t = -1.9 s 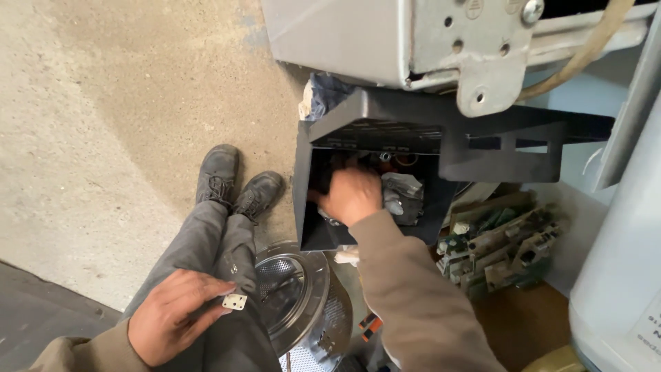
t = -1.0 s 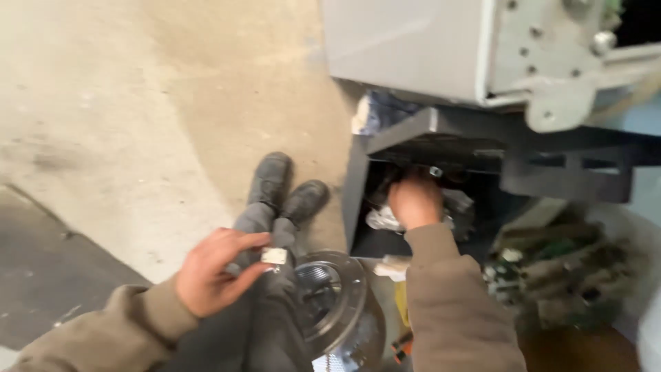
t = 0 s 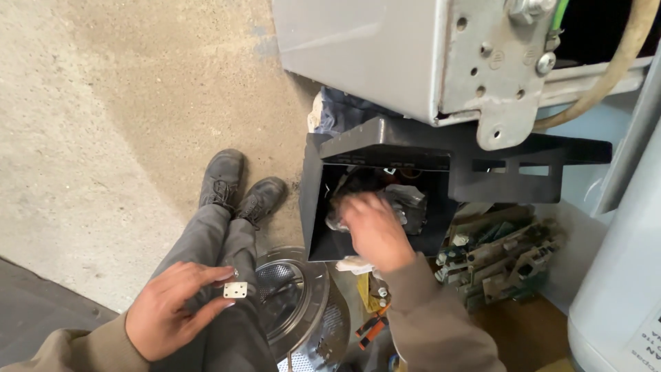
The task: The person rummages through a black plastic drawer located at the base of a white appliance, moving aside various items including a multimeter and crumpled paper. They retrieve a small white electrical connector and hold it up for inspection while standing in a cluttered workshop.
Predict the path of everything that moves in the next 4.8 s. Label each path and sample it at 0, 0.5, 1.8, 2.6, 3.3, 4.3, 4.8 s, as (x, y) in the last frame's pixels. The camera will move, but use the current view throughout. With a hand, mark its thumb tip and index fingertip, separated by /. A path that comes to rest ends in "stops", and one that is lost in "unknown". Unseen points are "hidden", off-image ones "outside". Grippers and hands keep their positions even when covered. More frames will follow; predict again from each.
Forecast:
small white electrical connector: (236, 290) (233, 290) (238, 290) (239, 287) (245, 299) (242, 292) (240, 273)
grey drain pump: (407, 207) (407, 207) (377, 171) (406, 172) (426, 181) (402, 183) (351, 240)
left hand: (227, 305)/(228, 273) (226, 306)/(226, 275) (228, 304)/(229, 276) (230, 301)/(229, 274) (235, 311)/(240, 281) (232, 305)/(232, 277) (238, 289)/(232, 255)
right hand: (351, 218)/(344, 208) (323, 227)/(328, 208) (357, 200)/(346, 188) (415, 199)/(410, 169) (369, 186)/(361, 170) (406, 200)/(425, 164) (347, 270)/(352, 225)

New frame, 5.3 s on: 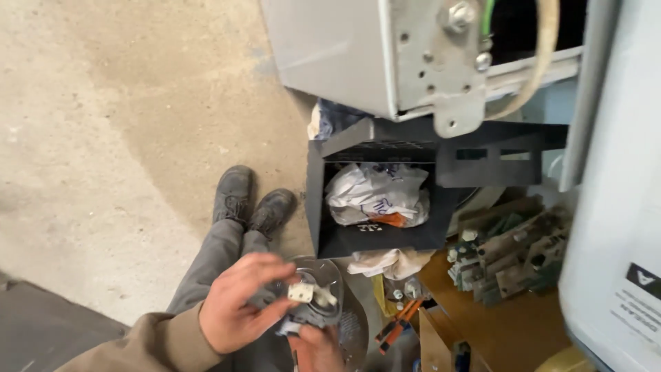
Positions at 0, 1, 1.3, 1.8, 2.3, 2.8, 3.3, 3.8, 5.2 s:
small white electrical connector: (301, 292) (299, 312) (295, 310) (288, 305) (276, 305) (276, 305) (276, 309) (276, 307) outside
grey drain pump: (313, 310) (396, 267) stops
crumpled white and orange plastic bag: (377, 194) (377, 194) (377, 194) (377, 194) (371, 193) (378, 187) (366, 178) (387, 180) (407, 197)
clear parts packet with yellow label: hidden hidden hidden hidden hidden hidden hidden (399, 212) (442, 259)
left hand: (290, 300)/(287, 261) (290, 324)/(295, 293) (285, 322)/(290, 294) (278, 316)/(282, 288) (266, 316)/(272, 288) (265, 313)/(270, 285) (267, 319)/(273, 292) (265, 317)/(272, 292) outside
right hand: (306, 328)/(306, 288) (400, 271)/(402, 271) (408, 284)/(407, 285) (419, 231)/(420, 206) (398, 216)/(389, 186) (415, 203)/(412, 194) (399, 216)/(396, 195) (412, 201)/(421, 192) (426, 271)/(441, 254)

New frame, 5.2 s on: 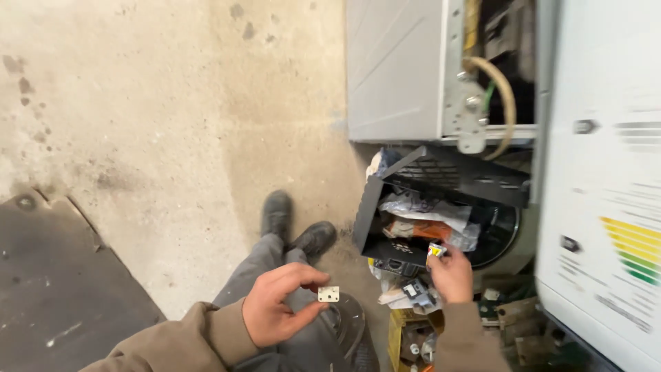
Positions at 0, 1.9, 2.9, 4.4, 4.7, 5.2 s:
clear parts packet with yellow label: (437, 251) outside hidden hidden hidden hidden
right hand: (427, 259)/(437, 252) outside unknown

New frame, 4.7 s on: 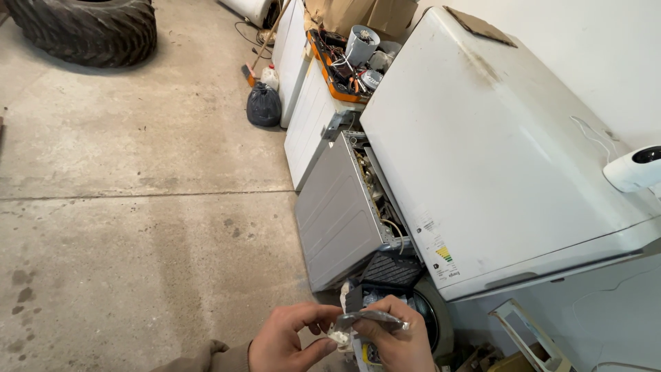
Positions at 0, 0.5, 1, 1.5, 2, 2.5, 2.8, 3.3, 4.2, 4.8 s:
small white electrical connector: (339, 337) (341, 339) (341, 329) (370, 324) (398, 320) (405, 316) (404, 313) (397, 310) (407, 312) (410, 310)
clear parts packet with yellow label: (370, 330) (373, 330) (374, 329) (396, 319) (424, 316) (432, 301) (422, 313) (424, 305) (460, 318) (446, 307)
left hand: (333, 345)/(340, 316) (332, 346)/(343, 318) (335, 338)/(345, 312) (363, 326)/(373, 305) (396, 323)/(406, 305) (399, 319)/(407, 300) (400, 318)/(407, 299) (395, 316)/(401, 295) (405, 319)/(412, 300) (406, 317)/(414, 296)
right hand: (361, 321)/(364, 318) (363, 321)/(367, 317) (362, 325)/(365, 317) (384, 319)/(387, 311) (413, 315)/(414, 308) (429, 299)/(433, 293) (424, 310)/(422, 300) (427, 302)/(420, 292) (446, 309)/(457, 303) (435, 304)/(434, 298)

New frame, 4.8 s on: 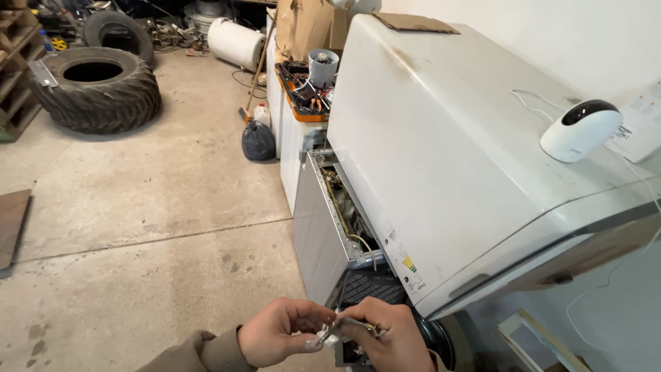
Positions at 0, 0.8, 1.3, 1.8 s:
small white electrical connector: (326, 336) (330, 339) (270, 356) hidden
clear parts packet with yellow label: (356, 330) (349, 329) (412, 371) (362, 334)
left hand: (318, 344)/(334, 318) (318, 345)/(333, 320) (266, 362)/(275, 334) outside
right hand: (342, 327)/(345, 320) (341, 333)/(347, 327) (413, 369)/(411, 357) (374, 329)/(378, 331)

